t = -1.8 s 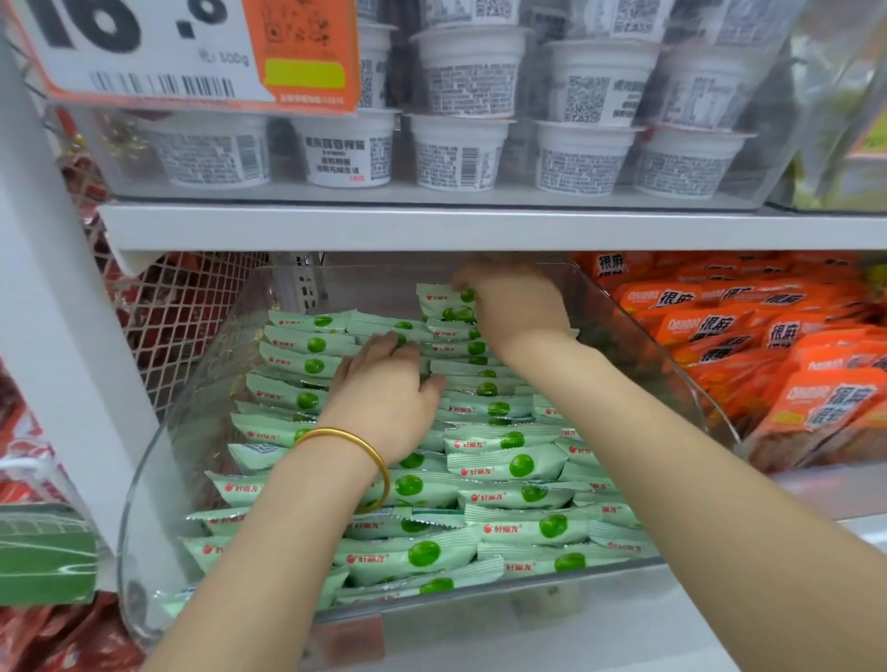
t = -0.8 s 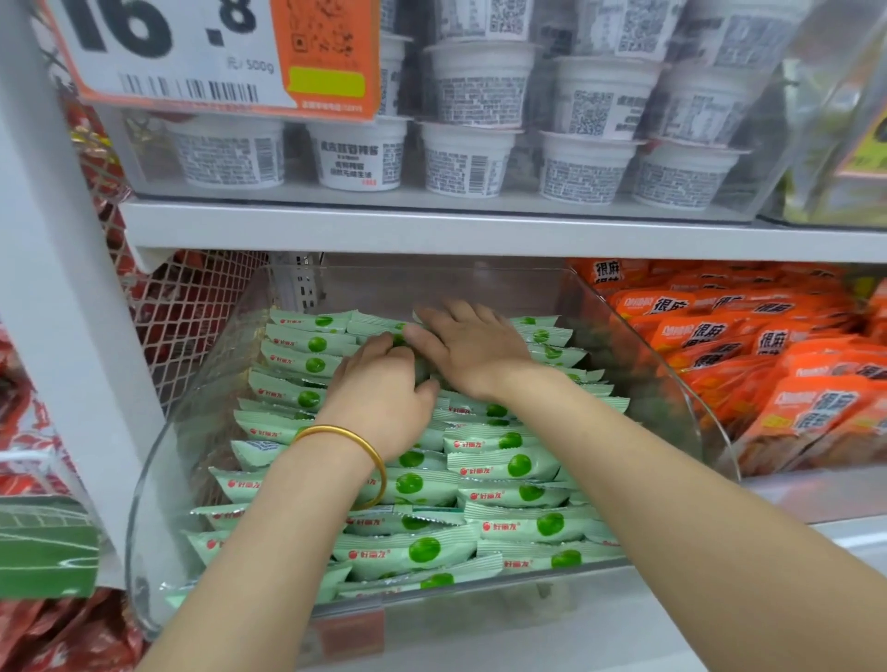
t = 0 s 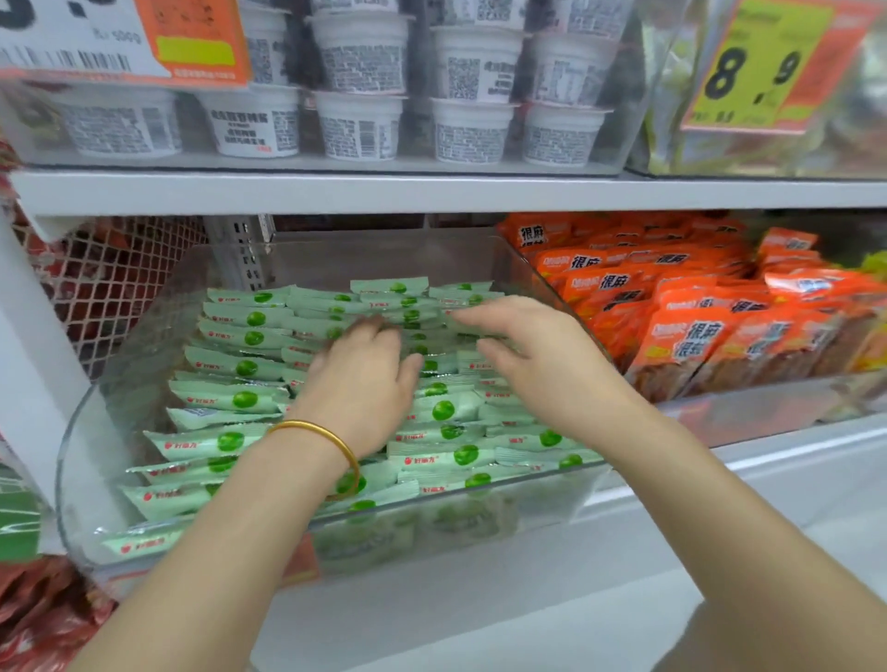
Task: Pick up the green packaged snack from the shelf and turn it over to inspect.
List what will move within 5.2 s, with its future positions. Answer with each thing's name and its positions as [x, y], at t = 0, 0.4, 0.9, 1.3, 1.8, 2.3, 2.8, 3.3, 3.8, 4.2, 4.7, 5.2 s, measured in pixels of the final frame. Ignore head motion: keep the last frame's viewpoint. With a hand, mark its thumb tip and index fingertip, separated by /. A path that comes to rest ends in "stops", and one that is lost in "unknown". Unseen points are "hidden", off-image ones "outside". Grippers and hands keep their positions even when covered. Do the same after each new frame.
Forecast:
green snack packet: hidden [554, 493] [565, 469] [574, 392] [515, 319] [522, 325] [526, 324] [493, 312] [526, 319] [528, 315] [500, 336] [587, 378]
left hand: [414, 348]/[396, 333] [469, 400]/[451, 341] [469, 400]/[452, 348] [504, 347]/[504, 320] [497, 326]/[503, 285] [536, 371]/[508, 291] [507, 357]/[481, 291] [504, 370]/[496, 316] [530, 403]/[499, 247] [506, 359]/[476, 274] [443, 327]/[475, 296] [463, 353]/[479, 333]
right hand: [476, 334]/[450, 306] [518, 443]/[507, 435] [554, 412]/[560, 418] [578, 313]/[556, 314] [544, 300]/[543, 232] [554, 291]/[538, 241] [545, 309]/[550, 263] [546, 301]/[531, 268] [558, 303]/[550, 263] [550, 316]/[566, 275] [579, 342]/[549, 296] [582, 366]/[606, 317]

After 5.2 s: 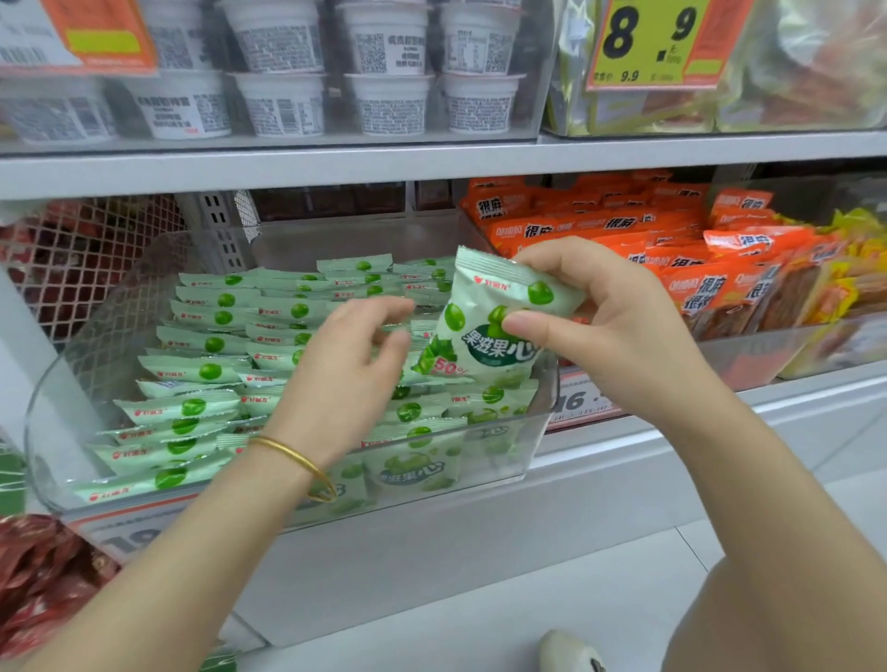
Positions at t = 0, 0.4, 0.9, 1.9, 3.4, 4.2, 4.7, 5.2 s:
green snack packet: [496, 328] [502, 381] [497, 419] [495, 441] stops
green snack packet: hidden hidden hidden [476, 395] [430, 281] [391, 266] [410, 273] [411, 280]
left hand: [399, 317]/[418, 299] [437, 391]/[453, 339] [444, 379]/[459, 349] [456, 387]/[454, 346] [432, 325]/[395, 249] [416, 324]/[354, 192] [436, 349]/[391, 196] [370, 296]/[364, 264]
right hand: [494, 319]/[505, 270] [499, 355]/[486, 320] [479, 369]/[474, 354] [464, 375]/[456, 368] [458, 260]/[445, 224] [451, 259]/[432, 220] [459, 267]/[456, 227] [506, 270]/[467, 235]

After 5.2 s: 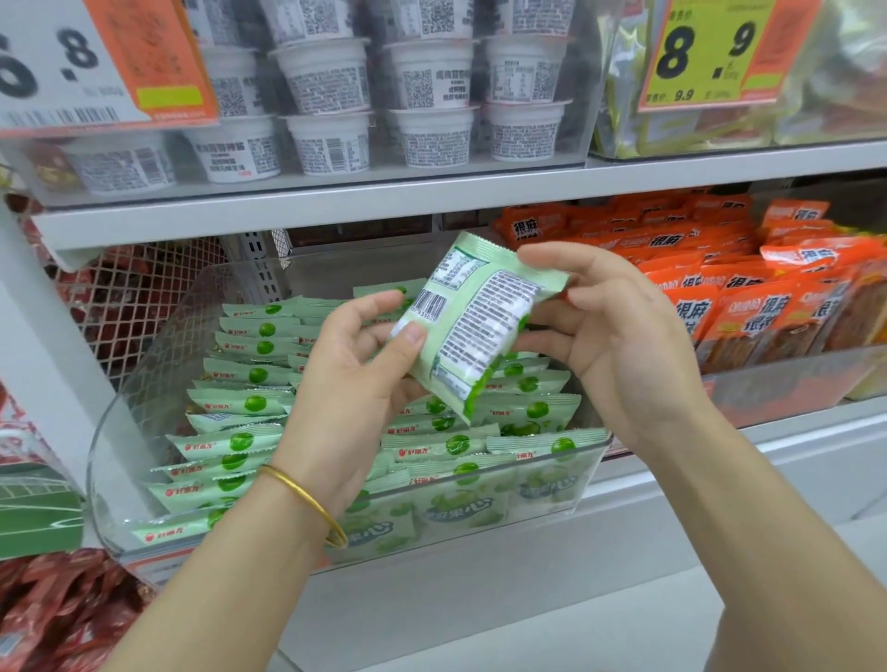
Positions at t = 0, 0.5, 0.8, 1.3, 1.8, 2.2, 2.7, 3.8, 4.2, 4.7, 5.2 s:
green snack packet: [474, 320] [554, 319] [567, 372] [557, 391] [531, 413] [529, 427] stops
green snack packet: hidden hidden hidden hidden hidden hidden [527, 409] [499, 396] [517, 339] [451, 319] [455, 334]
left hand: [417, 328]/[409, 295] [443, 341]/[455, 320] [471, 394]/[479, 347] [463, 389]/[481, 343] [465, 381]/[481, 357] [500, 391]/[500, 396] [488, 383]/[489, 380] [492, 391]/[476, 351] [490, 387]/[467, 322] [435, 344]/[447, 325] [440, 360]/[457, 328]
right hand: [559, 299]/[519, 265] [550, 321]/[565, 294] [552, 356]/[543, 317] [541, 377]/[523, 331] [525, 397]/[510, 362] [533, 395]/[527, 383] [563, 315]/[526, 309] [523, 366]/[514, 353] [551, 289]/[547, 288] [485, 293]/[479, 242] [492, 295]/[476, 273]

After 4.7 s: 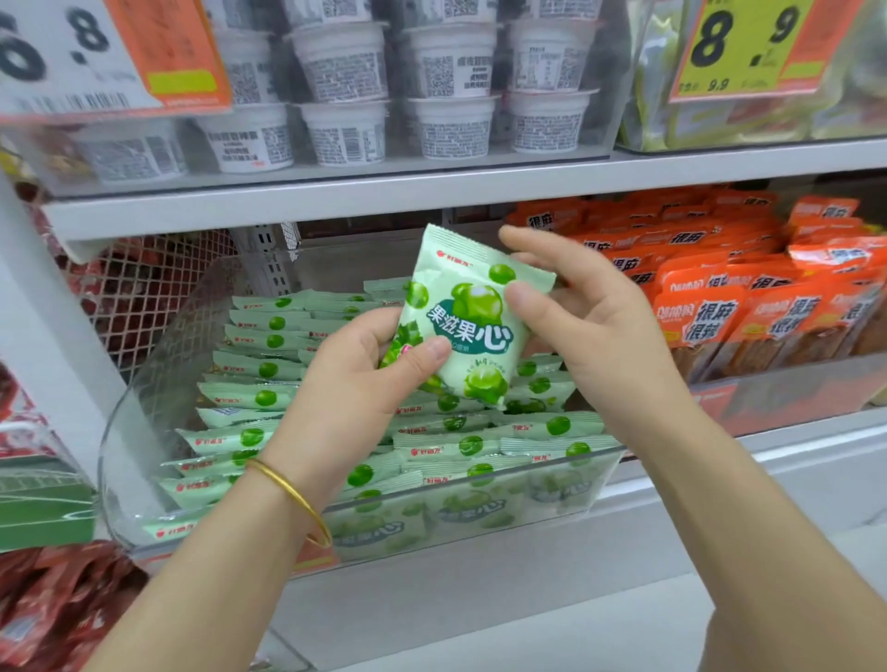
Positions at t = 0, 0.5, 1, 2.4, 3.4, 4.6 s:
green snack packet: [468, 317] [472, 334] [497, 308] [475, 312] [529, 391] [532, 409]
left hand: [452, 343]/[464, 323] [458, 360]/[474, 327] [508, 378]/[459, 299] [421, 311]/[427, 301] [463, 371]/[489, 349] [506, 371]/[496, 348]
right hand: [504, 291]/[499, 238] [511, 293]/[496, 270] [522, 300]/[518, 277] [557, 309]/[515, 263] [521, 365]/[516, 360] [552, 378]/[539, 374]

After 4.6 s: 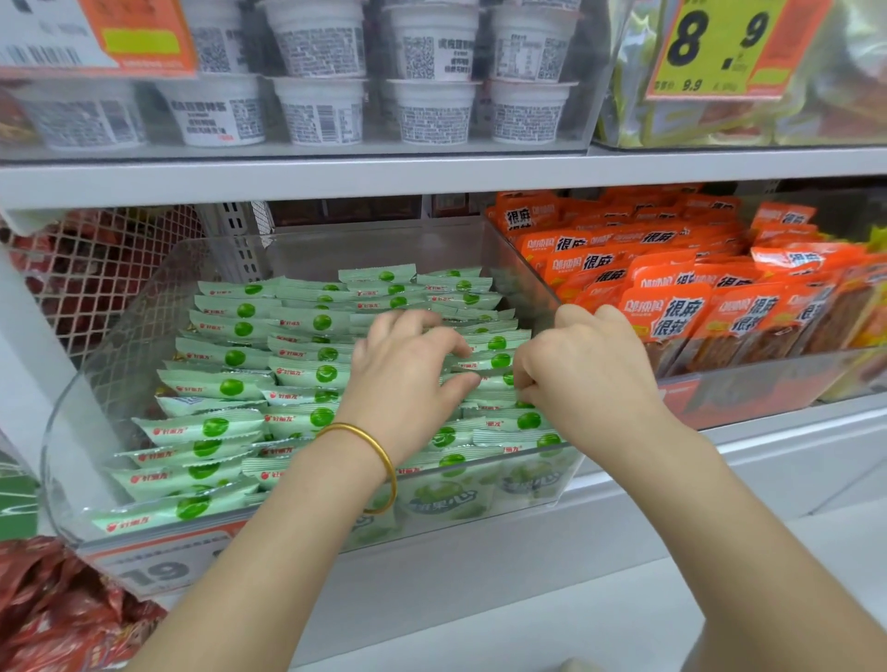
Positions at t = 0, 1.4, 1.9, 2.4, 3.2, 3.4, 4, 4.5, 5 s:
green snack packet: [492, 384] [497, 296] [475, 319] [482, 296] [486, 306] [485, 305] [457, 293] [484, 303] [511, 337]
left hand: [480, 363]/[471, 340] [470, 336]/[474, 298] [448, 337]/[459, 300] [465, 327]/[431, 270] [492, 361]/[452, 234] [484, 362]/[446, 218] [407, 298]/[405, 262] [383, 270]/[435, 290] [426, 364]/[449, 321]
right hand: [526, 370]/[512, 367] [517, 255]/[505, 247] [499, 265]/[502, 264] [519, 264]/[524, 270] [512, 272]/[499, 235] [513, 272]/[501, 235] [538, 249]/[497, 245] [499, 310]/[504, 275] [519, 337]/[512, 306]

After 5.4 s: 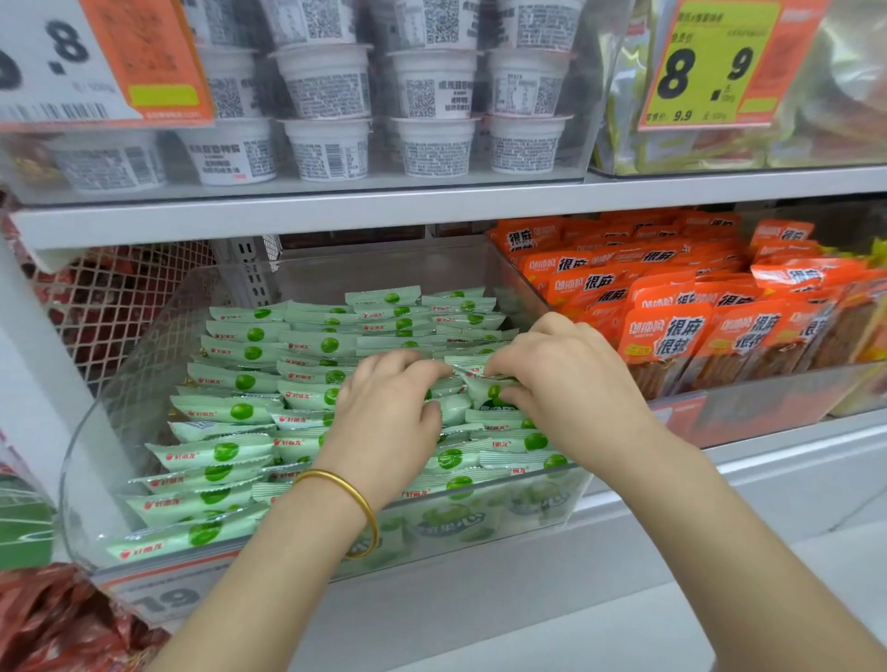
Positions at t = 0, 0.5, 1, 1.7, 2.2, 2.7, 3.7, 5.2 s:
green snack packet: hidden hidden [476, 366] [481, 332] [460, 338] [471, 341] [464, 325] [486, 358]
left hand: [434, 390]/[451, 347] [461, 383]/[478, 365] [472, 364]/[464, 336] [469, 348]/[458, 304] [449, 347]/[444, 299] [476, 378]/[426, 266] [446, 341]/[424, 281] [437, 385]/[447, 353]
right hand: [491, 375]/[478, 359] [500, 381]/[487, 376] [498, 360]/[483, 353] [501, 291]/[495, 294] [472, 308]/[457, 280] [505, 295]/[491, 282] [484, 311]/[473, 262] [496, 331]/[490, 316]

